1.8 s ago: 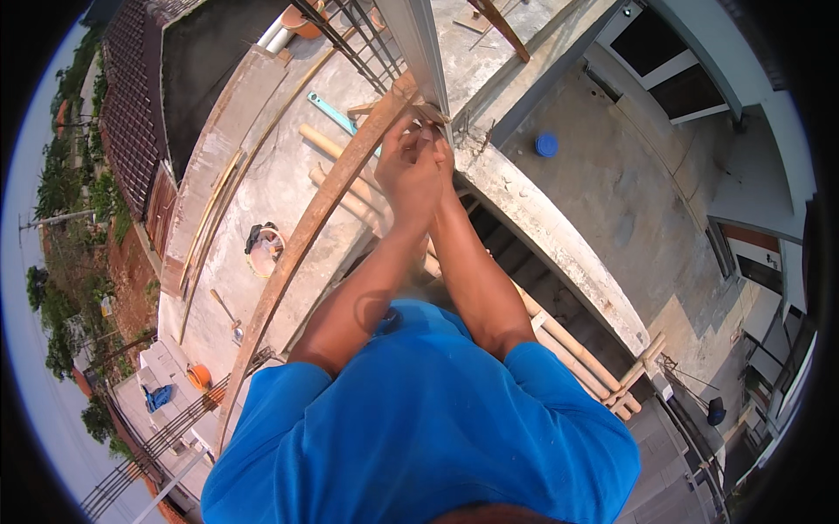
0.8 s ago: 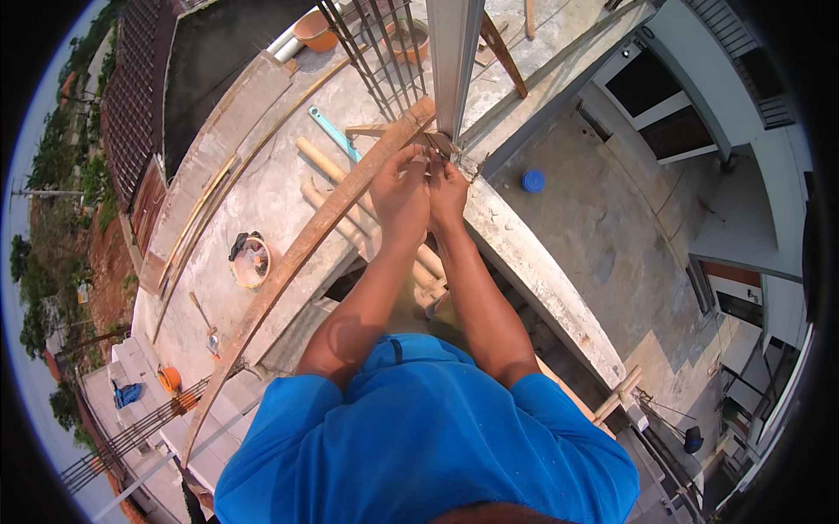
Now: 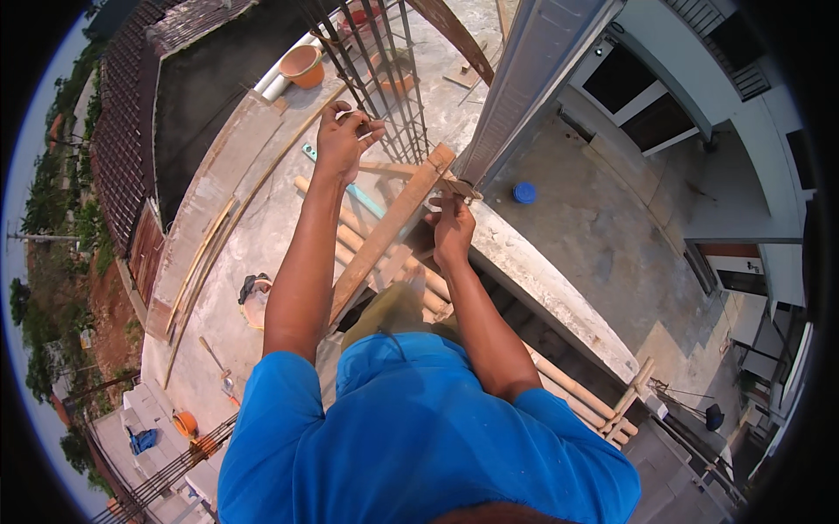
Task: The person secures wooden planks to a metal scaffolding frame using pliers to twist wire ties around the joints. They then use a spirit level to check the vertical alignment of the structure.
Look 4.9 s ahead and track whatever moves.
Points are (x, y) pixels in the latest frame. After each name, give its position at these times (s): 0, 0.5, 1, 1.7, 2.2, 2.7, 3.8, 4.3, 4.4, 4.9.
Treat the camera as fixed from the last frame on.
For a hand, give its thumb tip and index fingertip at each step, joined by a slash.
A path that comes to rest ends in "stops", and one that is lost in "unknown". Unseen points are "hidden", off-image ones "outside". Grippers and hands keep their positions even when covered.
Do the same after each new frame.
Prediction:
thin metal tie wire: (406, 164) (356, 197) (299, 185) (419, 224) (426, 171) (435, 172) (453, 183) (445, 174) stops
left hand: (359, 114)/(348, 108) (285, 132)/(275, 135) (238, 171)/(239, 163) (371, 208)/(382, 202) (412, 153)/(423, 140) (422, 157)/(445, 155) (453, 152)/(457, 164) (433, 160)/(436, 160) (432, 161)/(434, 161) (428, 168)/(429, 165)
right hand: (447, 192)/(437, 192) (423, 243)/(427, 222) (360, 200)/(353, 190) (446, 247)/(435, 247) (435, 205)/(432, 198) (414, 197)/(417, 197) (450, 217)/(445, 218) (450, 208)/(445, 206) (448, 205)/(443, 204) (450, 210)/(458, 202)

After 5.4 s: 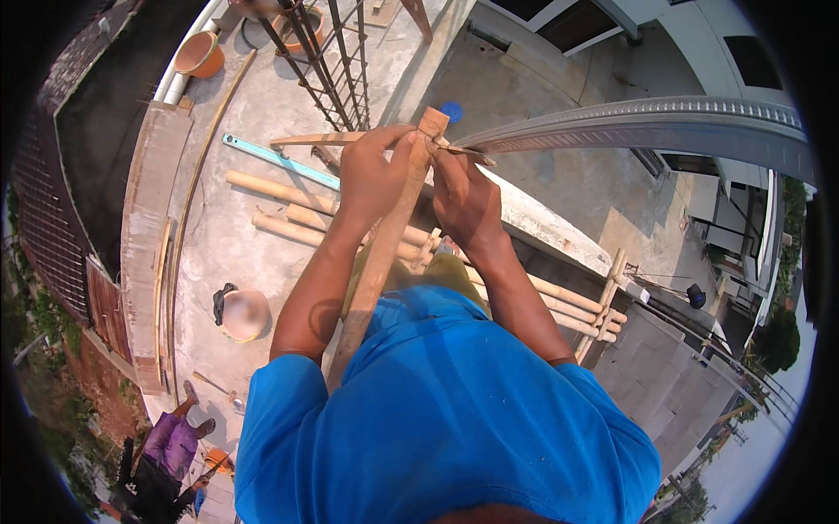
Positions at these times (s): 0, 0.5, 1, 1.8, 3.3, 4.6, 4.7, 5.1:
black-handled steel pliers: (333, 156) (333, 156) (333, 156) (333, 156) hidden hidden hidden (310, 156)
left hand: (413, 137)/(410, 131) (415, 145)/(415, 134) (406, 151)/(411, 137) (420, 135)/(422, 106) (401, 130)/(397, 123) (342, 179)/(341, 183) (334, 170)/(333, 175) (325, 158)/(320, 164)
right hand: (437, 170)/(435, 156) (433, 160)/(436, 153) (426, 163)/(424, 134) (437, 159)/(437, 152) (512, 238)/(516, 230) (455, 200)/(453, 196) stops

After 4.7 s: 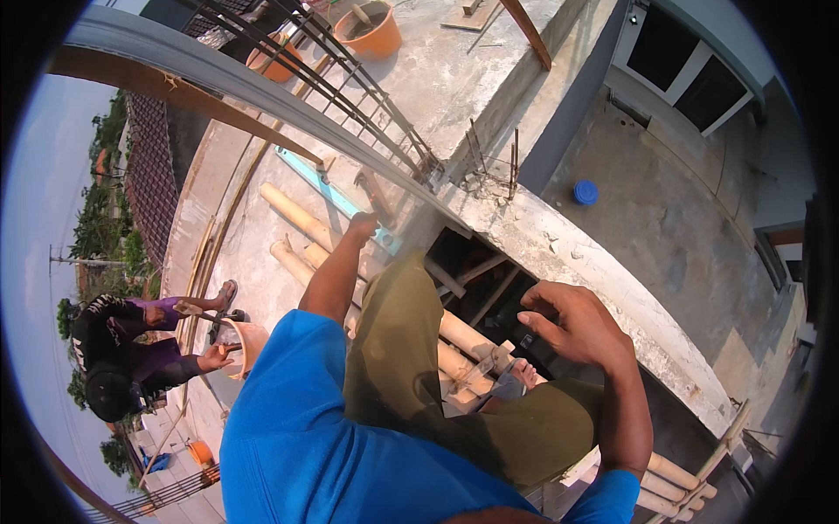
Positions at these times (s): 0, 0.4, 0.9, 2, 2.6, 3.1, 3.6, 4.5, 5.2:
black-handled steel pliers: hidden (362, 193) (323, 196) hidden hidden hidden hidden hidden hidden
left hand: (367, 214)/(367, 222) (372, 198)/(366, 205) (329, 198)/(328, 205) unknown
right hand: (527, 323)/(529, 308) (527, 322)/(530, 295) (495, 307)/(493, 281) unknown

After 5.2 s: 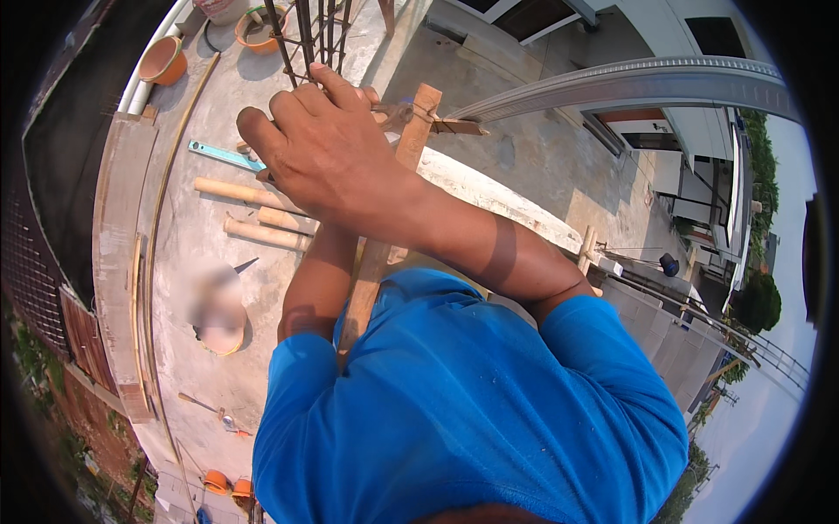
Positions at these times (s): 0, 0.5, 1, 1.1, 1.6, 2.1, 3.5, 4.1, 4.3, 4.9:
black-handled steel pliers: (374, 121) (370, 150) (321, 112) (310, 104) (332, 109) (332, 97) (357, 150) (303, 134) (311, 133) (332, 106)
left hand: (365, 108)/(363, 94) (346, 151)/(342, 141) (357, 113)/(367, 102) (366, 92)/(362, 85) (351, 87)/(352, 65) (347, 92)/(357, 68) (373, 165)/(358, 141) (370, 120)/(367, 105) (362, 111)/(370, 101) (362, 95)/(362, 78)
right hand: (264, 167)/(264, 124) (267, 218)/(271, 200) (230, 180)/(246, 146) (228, 132)/(251, 87) (237, 65)/(278, 73) (243, 58)/(283, 48) (289, 217)/(289, 207) (261, 184)/(284, 163) (240, 169)/(267, 119) (239, 57)/(271, 56)

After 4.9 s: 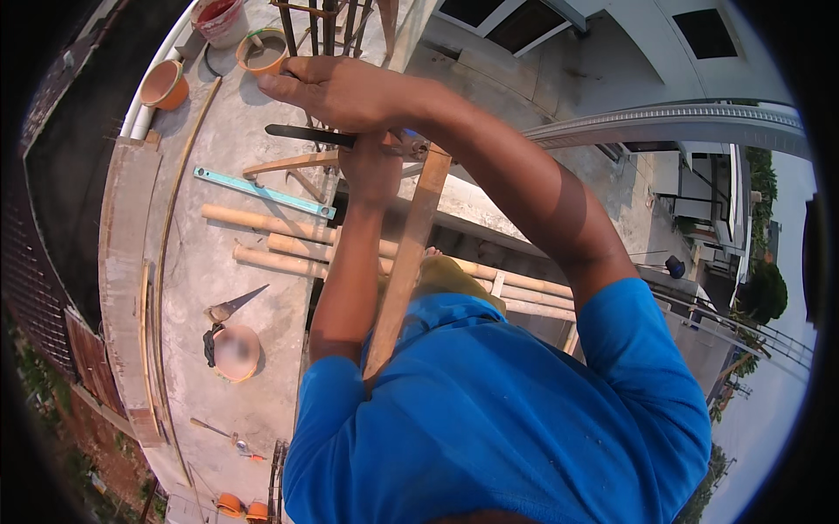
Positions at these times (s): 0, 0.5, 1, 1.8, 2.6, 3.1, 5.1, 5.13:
black-handled steel pliers: (354, 140) (377, 172) (390, 190) (333, 164) (377, 165) (376, 159) (328, 188) (325, 189)
thin metal tie wire: (437, 152) (440, 147) (435, 145) hidden (434, 151) (430, 151) (394, 151) (394, 151)
left hand: (381, 127)/(380, 110) (381, 140)/(369, 147) (418, 193)/(376, 186) (344, 147)/(352, 136) (356, 147)/(345, 140) (339, 140)/(348, 166) (309, 153)/(329, 170) (308, 155)/(328, 172)
right hand: (259, 91)/(288, 89) (288, 197)/(281, 174) (318, 265)/(304, 253) (265, 201)/(278, 183) (281, 187)/(258, 162) (268, 181)/(249, 148) (513, 253)/(511, 246) (514, 254)/(512, 247)

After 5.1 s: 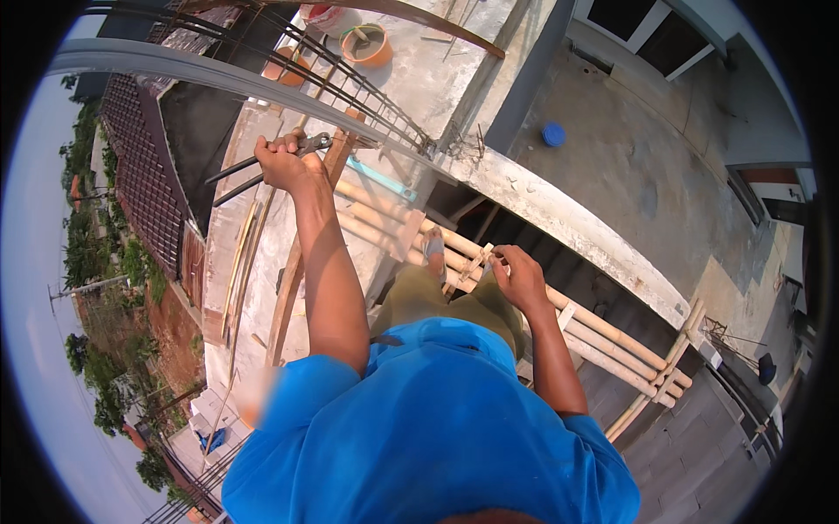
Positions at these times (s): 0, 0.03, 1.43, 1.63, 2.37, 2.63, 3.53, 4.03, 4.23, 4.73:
black-handled steel pliers: (271, 162) (270, 163) (284, 154) (292, 158) (267, 166) (285, 151) (306, 161) (283, 134) (290, 128) (222, 164)
thin metal tie wire: (342, 135) (342, 135) (364, 130) (360, 130) (356, 133) (354, 134) (371, 134) (361, 142) (358, 145) hidden
left hand: (258, 140)/(271, 150) (258, 141)/(272, 151) (308, 124)/(307, 128) (311, 151)/(303, 137) (302, 137)/(312, 134) (285, 129)/(298, 143) (306, 158)/(310, 145) (328, 128)/(324, 113) (306, 121)/(304, 108) (261, 159)/(253, 147)
right hand: (495, 260)/(497, 252) (494, 261)/(496, 253) (239, 179)/(243, 169) (252, 196)/(248, 187) (229, 208)/(257, 191) (230, 175)/(225, 148) (272, 189)/(266, 182) (239, 140)/(253, 122) (228, 128)/(260, 121) (171, 153)/(187, 142)

